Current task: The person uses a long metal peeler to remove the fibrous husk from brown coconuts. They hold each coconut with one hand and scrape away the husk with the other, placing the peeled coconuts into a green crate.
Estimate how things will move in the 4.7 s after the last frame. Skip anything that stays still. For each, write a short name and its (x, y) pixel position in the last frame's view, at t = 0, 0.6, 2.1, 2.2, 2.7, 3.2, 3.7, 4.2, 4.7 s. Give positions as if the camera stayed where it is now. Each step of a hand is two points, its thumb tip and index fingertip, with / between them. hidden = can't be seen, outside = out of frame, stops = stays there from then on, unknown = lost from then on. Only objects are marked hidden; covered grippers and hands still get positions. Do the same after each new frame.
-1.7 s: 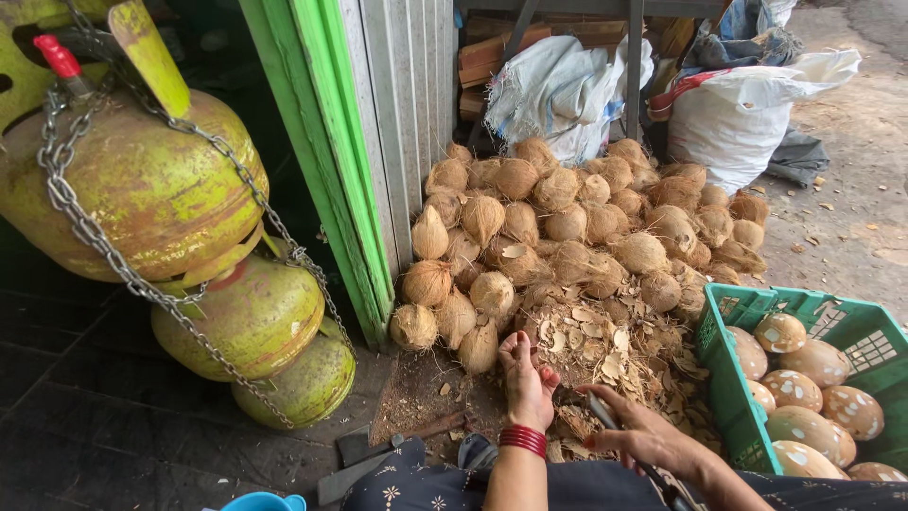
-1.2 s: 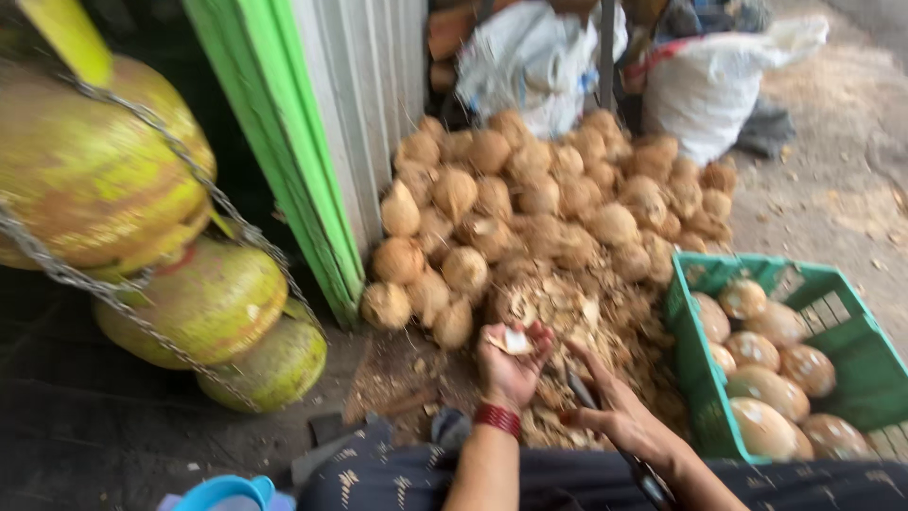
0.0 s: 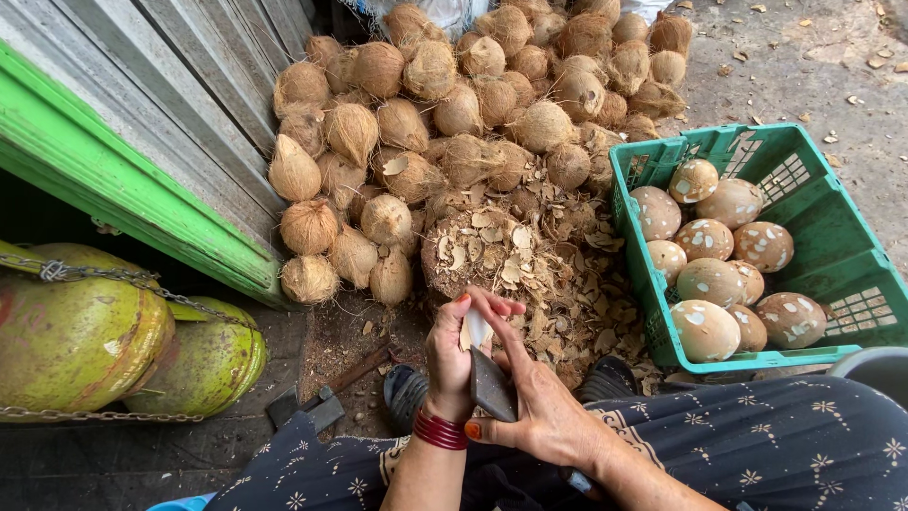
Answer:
metal cleaver with wooden handle: (522, 426) (521, 410) (573, 375) (582, 387) (594, 391) (596, 382) (501, 305) (505, 336) (511, 288)
brown husked coconut: (309, 226) (309, 226) (309, 226) (309, 226) (309, 226) (309, 226) (309, 226) (289, 238) (309, 221)
small white coconut piece: (474, 328) (476, 326) (511, 290) (499, 289) (431, 333) hidden hidden hidden hidden
left hand: (457, 299)/(484, 316) (458, 300)/(479, 317) (509, 292)/(511, 286) (502, 290)/(501, 289) (424, 322)/(425, 322) (670, 263)/(635, 197) (384, 302)/(360, 293) (322, 262)/(279, 229) (340, 235)/(288, 212)
right hand: (469, 432)/(487, 304) (461, 412)/(491, 306) (522, 343)/(511, 287) (533, 352)/(519, 293) (550, 337)/(544, 343) (574, 349)/(567, 358) (502, 333)/(496, 322) (510, 366)/(510, 366) (515, 316)/(520, 323)

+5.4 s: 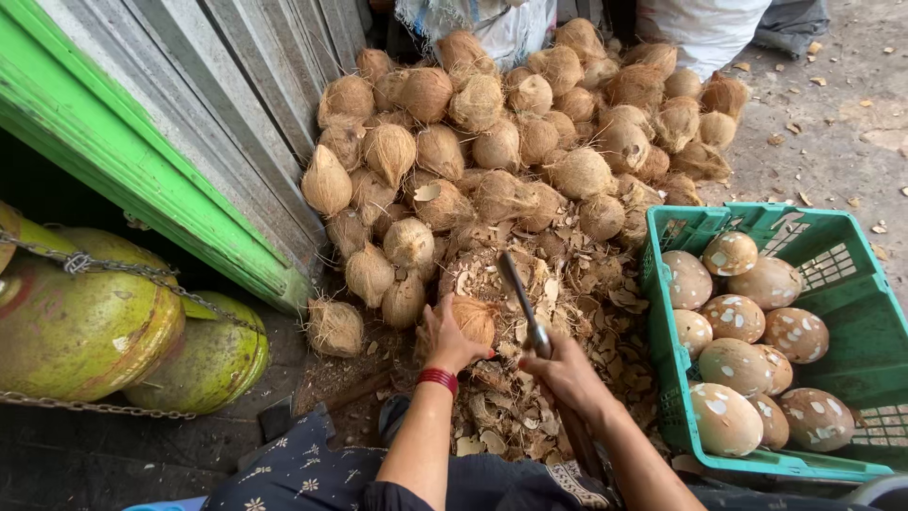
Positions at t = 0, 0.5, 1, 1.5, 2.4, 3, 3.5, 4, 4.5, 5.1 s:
metal cleaver with wooden handle: (535, 332) (514, 352) (525, 371) (532, 363) (577, 307) (583, 329) (601, 280) (516, 355) (513, 364) (522, 357)
left hand: (491, 352)/(448, 292) (484, 354)/(454, 293) (465, 355)/(474, 284) (485, 351)/(468, 290) (489, 345)/(459, 287) (485, 343)/(460, 288) (482, 358)/(465, 294) (476, 343)/(430, 298) (482, 350)/(457, 293) (483, 353)/(463, 291)
right hand: (526, 362)/(528, 359) (511, 383)/(516, 378) (519, 402)/(525, 402) (532, 393)/(535, 391) (538, 355)/(541, 356) (526, 361)/(532, 366) (543, 351)/(545, 346) (521, 396)/(523, 396) (517, 401)/(517, 394) (525, 369)/(521, 364)

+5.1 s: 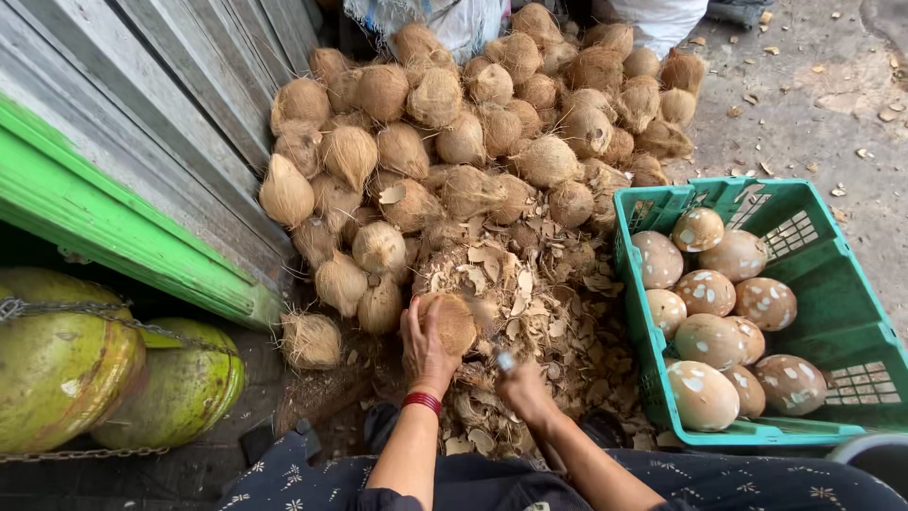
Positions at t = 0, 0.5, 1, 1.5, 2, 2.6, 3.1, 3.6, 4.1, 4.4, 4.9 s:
metal cleaver with wooden handle: (502, 358) (495, 321) (501, 369) (502, 359) (556, 325) (574, 342) (574, 342) (574, 342) (574, 342) (582, 334) (594, 306)
brown husked coconut: (445, 325) (445, 324) (438, 328) (413, 318) (430, 334) (433, 317) (435, 311) (442, 315) (438, 319) (442, 317) (432, 331)
brown husk scrap: hidden hidden hidden hidden hidden hidden (577, 286) outside hidden hidden hidden
left hand: (464, 357)/(438, 297) (468, 349)/(427, 298) (460, 351)/(424, 307) (416, 327)/(387, 288) (431, 320)/(398, 320) (442, 300)/(423, 288) (440, 292)/(419, 284) (444, 297)/(419, 288) (462, 326)/(426, 293) (464, 325)/(424, 286) (458, 344)/(410, 308)
right hand: (505, 371)/(500, 367) (502, 371)/(506, 370) (505, 404)/(507, 400) (509, 383)/(508, 387) (543, 347)/(544, 349) (566, 309)/(575, 268) (576, 302)/(575, 295) outside (556, 333)/(570, 319) (564, 370)/(582, 336) (568, 327)/(569, 331)

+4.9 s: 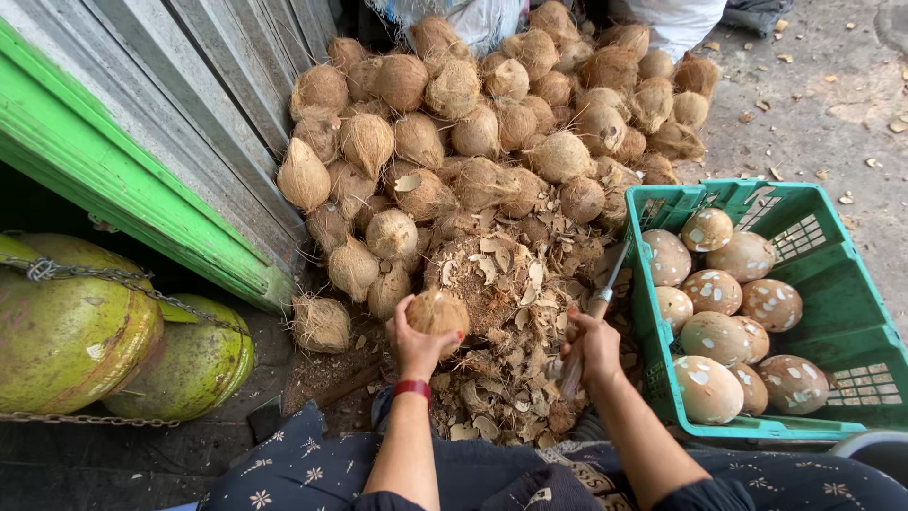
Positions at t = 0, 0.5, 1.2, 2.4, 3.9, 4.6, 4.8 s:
metal cleaver with wooden handle: (600, 302) (527, 322) (518, 314) (505, 337) (503, 339) (498, 341) (503, 333)
brown husked coconut: (436, 321) (449, 314) (460, 311) stops
left hand: (462, 334)/(415, 297) (474, 345)/(438, 291) (482, 339)/(451, 278) (478, 337)/(453, 279) (488, 337)/(451, 278) stops
right hand: (573, 322)/(573, 326) (519, 370)/(518, 356) (511, 363)/(520, 360) (503, 373)/(501, 371) (508, 368)/(507, 371) (509, 372)/(500, 370) (502, 372)/(502, 363)

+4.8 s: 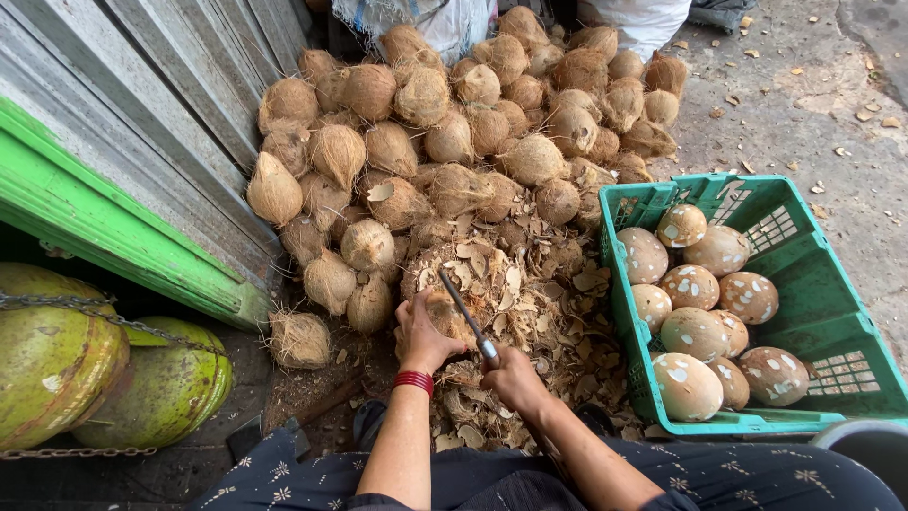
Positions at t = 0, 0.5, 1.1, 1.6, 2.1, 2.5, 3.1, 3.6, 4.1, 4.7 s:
metal cleaver with wooden handle: (482, 342) (484, 348) (482, 341) (492, 339) (488, 366) (486, 326) (490, 344) (494, 322) (485, 329) (482, 356)

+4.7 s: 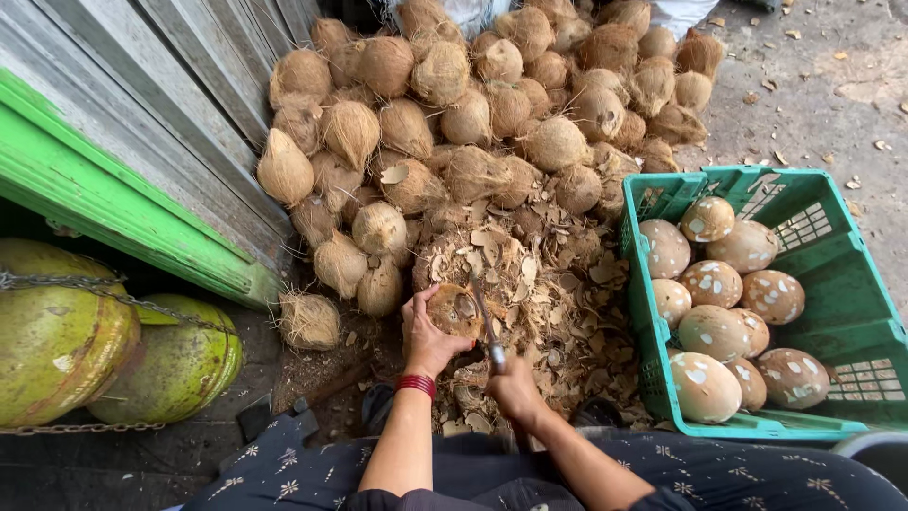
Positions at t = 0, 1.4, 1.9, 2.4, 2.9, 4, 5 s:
metal cleaver with wooden handle: (494, 349) (498, 313) (495, 337) (504, 350) (503, 351) (499, 342) (502, 335)
left hand: (473, 344)/(435, 291) (468, 341)/(441, 286) (475, 343)/(443, 286) (471, 342)/(439, 287) (477, 337)/(437, 284) (475, 337)/(451, 280) (483, 336)/(456, 282)

